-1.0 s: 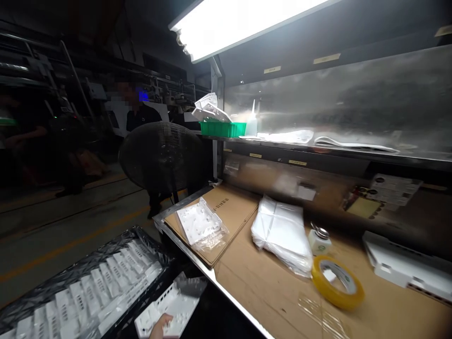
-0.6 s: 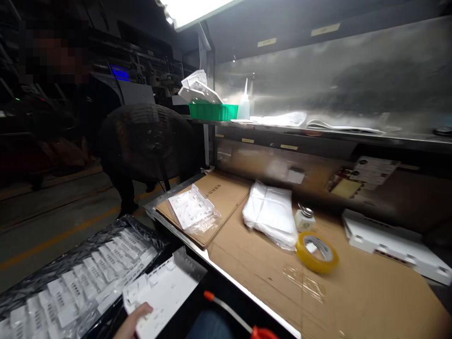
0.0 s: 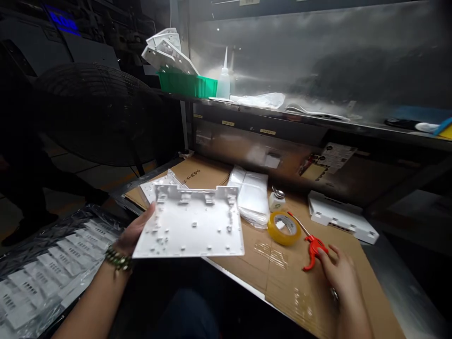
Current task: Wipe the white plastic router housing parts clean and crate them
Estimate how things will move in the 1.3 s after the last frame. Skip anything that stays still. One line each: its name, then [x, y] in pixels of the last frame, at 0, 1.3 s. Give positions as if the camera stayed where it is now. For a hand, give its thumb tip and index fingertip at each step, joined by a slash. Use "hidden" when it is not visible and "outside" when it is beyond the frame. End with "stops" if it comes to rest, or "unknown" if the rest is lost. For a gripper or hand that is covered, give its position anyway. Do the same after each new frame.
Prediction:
left hand: [155, 202]/[180, 214] [248, 201]/[243, 196]

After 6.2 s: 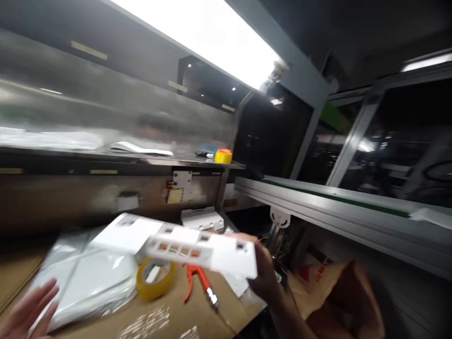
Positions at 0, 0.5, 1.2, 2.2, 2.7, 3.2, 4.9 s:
white plastic router housing: [177, 245] outside outside outside outside outside hidden
small white wiping pad: [153, 273] [153, 273] [153, 273] [153, 273] [150, 274] [133, 281] [177, 289]
right hand: [240, 253]/[234, 236] outside/[113, 326] outside/[132, 324] [155, 314]/[144, 303] [150, 273]/[147, 275] [131, 284]/[140, 263] [172, 291]/[177, 283]

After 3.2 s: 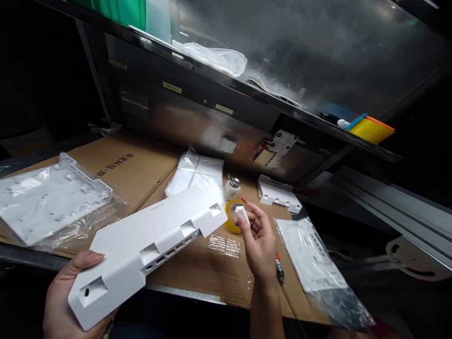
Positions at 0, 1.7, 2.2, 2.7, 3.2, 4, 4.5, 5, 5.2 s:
white plastic router housing: [148, 250] hidden [165, 254] hidden hidden [185, 253] [191, 243] [193, 246] [203, 233]
small white wiping pad: [242, 215] [280, 250] [247, 235] [250, 241] [267, 232] [255, 236] [284, 244] [248, 246] [263, 253]
right hand: [243, 218]/[247, 204] [280, 251]/[278, 244] [243, 230]/[243, 228] [243, 233]/[244, 234] [265, 229]/[269, 228] [256, 240]/[252, 233] [287, 246]/[284, 239] [251, 253]/[249, 242] [262, 258]/[258, 249]

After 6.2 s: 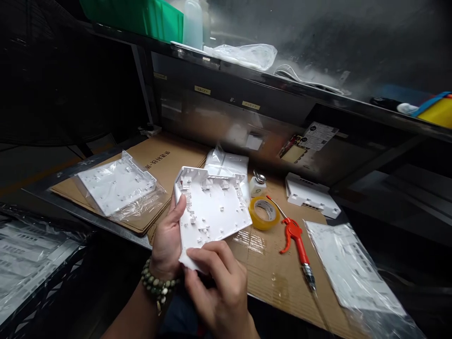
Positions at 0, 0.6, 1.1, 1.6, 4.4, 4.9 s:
white plastic router housing: [212, 207] [196, 212] [188, 230] [204, 238] [108, 294] [155, 300]
red air blow gun: [295, 235] [295, 235] [295, 235] [295, 235] hidden [310, 239]
small white wiping pad: [192, 261] [267, 237] [287, 222] [283, 212] [263, 212] [263, 212]
left hand: [186, 197]/[191, 182] [158, 193]/[171, 194] [156, 209]/[170, 204] [173, 213]/[183, 201] [109, 301]/[111, 288] unknown
right hand: [195, 266]/[190, 255] [271, 238]/[269, 230] [285, 225]/[284, 218] [282, 215]/[281, 210] unknown

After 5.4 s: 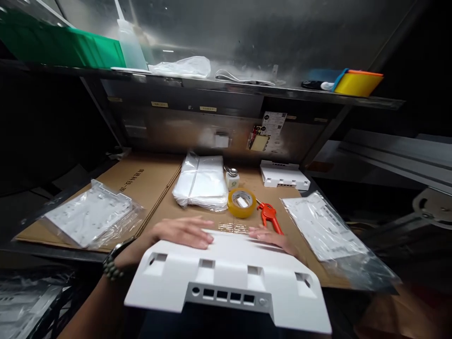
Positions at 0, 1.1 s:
white plastic router housing: [227, 278] [262, 236]
left hand: [180, 240]/[190, 235] [206, 193]/[205, 192]
right hand: [269, 257]/[258, 238] [306, 242]/[288, 233]

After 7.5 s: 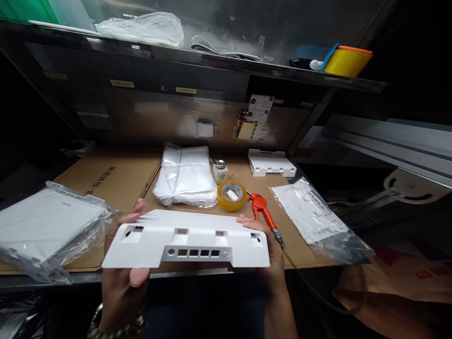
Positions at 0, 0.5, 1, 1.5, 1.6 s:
white plastic router housing: [187, 241] [201, 245] [194, 227] [189, 230] [190, 230]
left hand: [149, 253]/[140, 216] [95, 234]/[147, 210] [117, 245]/[129, 235] [120, 234]/[131, 212] [121, 233]/[134, 211]
right hand: [245, 241]/[245, 226] [257, 253]/[254, 241] [261, 236]/[248, 227] [260, 241]/[249, 227] [260, 242]/[249, 227]

